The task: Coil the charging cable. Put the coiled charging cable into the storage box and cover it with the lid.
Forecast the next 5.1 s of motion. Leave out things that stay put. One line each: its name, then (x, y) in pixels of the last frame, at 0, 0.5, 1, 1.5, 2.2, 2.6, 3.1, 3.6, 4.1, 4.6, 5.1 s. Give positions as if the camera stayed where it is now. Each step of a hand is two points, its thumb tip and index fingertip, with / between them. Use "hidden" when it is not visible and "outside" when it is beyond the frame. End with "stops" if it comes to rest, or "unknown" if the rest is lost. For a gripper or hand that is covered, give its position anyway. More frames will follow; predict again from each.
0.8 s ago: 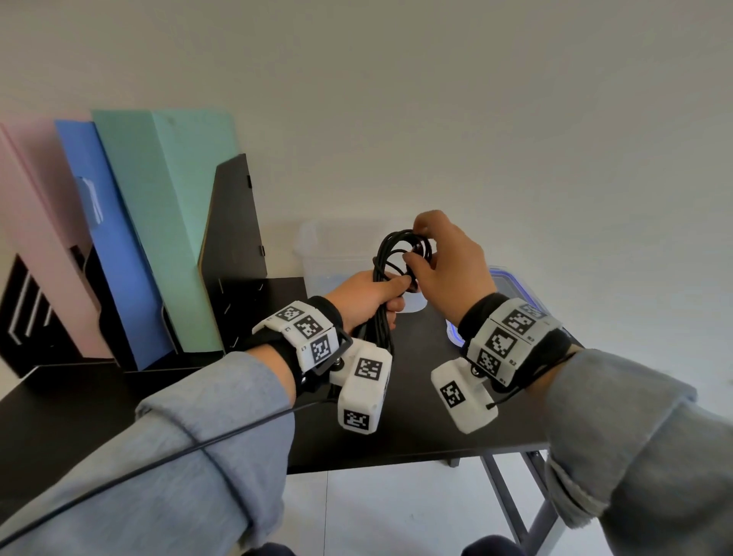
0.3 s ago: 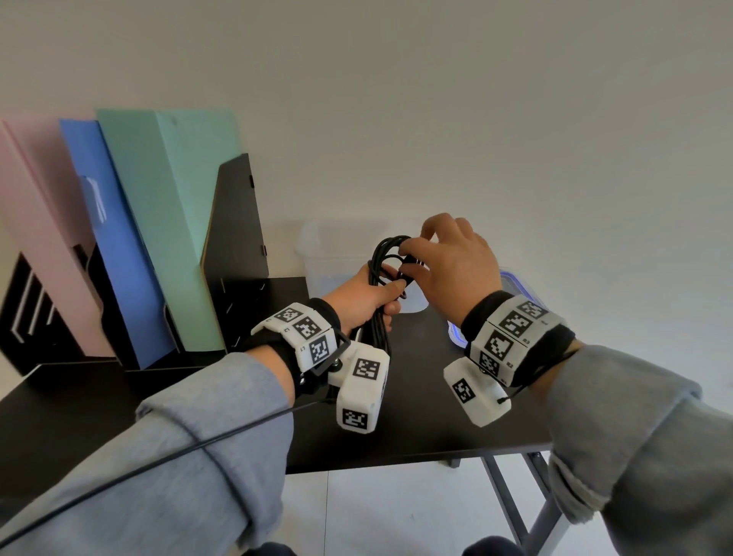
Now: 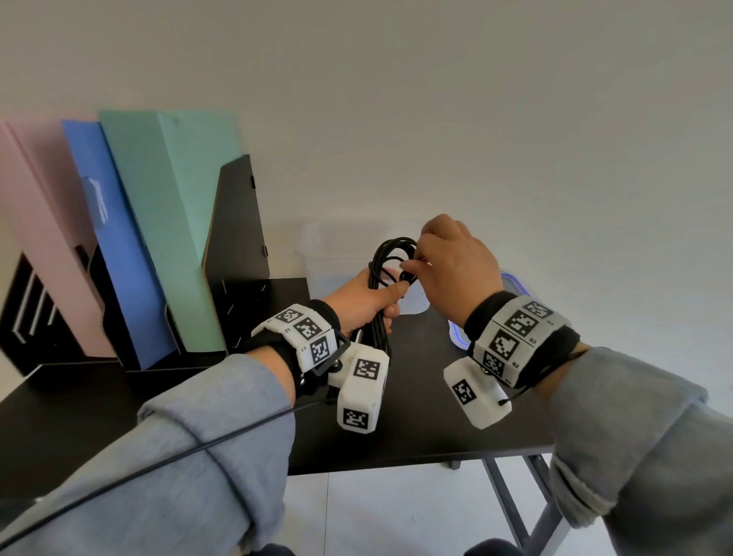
black charging cable with white plug: (384, 280) (392, 285) (388, 280) (392, 281) (375, 223) (381, 207) (385, 215) (372, 244) (381, 283) stops
left hand: (409, 283)/(403, 286) (417, 295)/(402, 310) (409, 272)/(387, 309) (418, 277)/(397, 306) (332, 248)/(381, 261) (316, 216)/(316, 211) (347, 210)/(327, 206) (327, 242)/(321, 234) (332, 237)/(322, 226) (381, 207)/(377, 194) (497, 282)/(503, 272)
right hand: (402, 258)/(422, 263) (433, 234)/(433, 257) (410, 236)/(412, 243) (418, 235)/(419, 239) (416, 141)/(420, 147) (444, 169)/(437, 173) (433, 199)/(430, 217) (409, 227)/(411, 227) (415, 215)/(415, 205) (502, 232)/(491, 219) (567, 314)/(564, 317)

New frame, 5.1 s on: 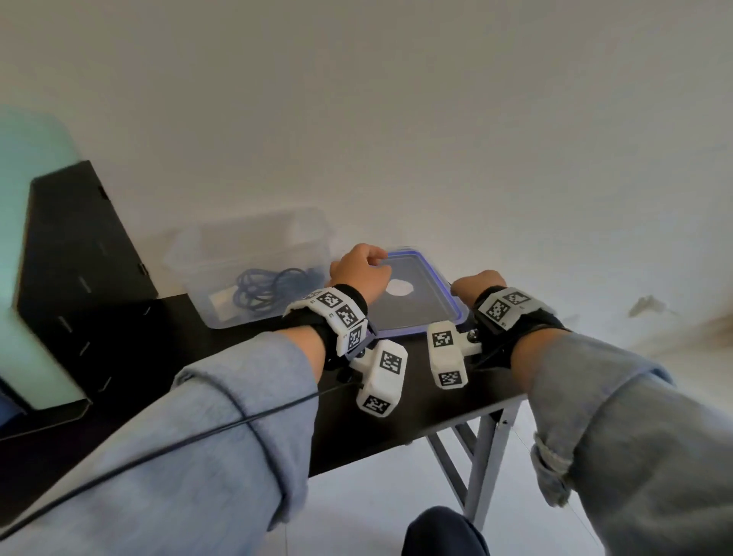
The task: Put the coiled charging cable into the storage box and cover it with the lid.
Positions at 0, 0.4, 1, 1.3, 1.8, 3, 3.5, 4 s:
clear lid with blue rim: (403, 291) (398, 291) (379, 231) (330, 183) (249, 201) (259, 231) stops
left hand: (384, 265)/(389, 254) (404, 284)/(399, 278) (360, 260)/(363, 245) (275, 203)/(273, 196) (170, 214)/(171, 215) (191, 241)/(190, 240) (187, 241)/(185, 236) (153, 225)/(159, 237)
right hand: (457, 285)/(458, 287) (452, 311)/(457, 311) (415, 187)/(418, 213) (387, 191)/(419, 188) (321, 194)/(331, 192) (323, 221)/(321, 223) (323, 222)/(325, 221) (323, 205)/(335, 211)

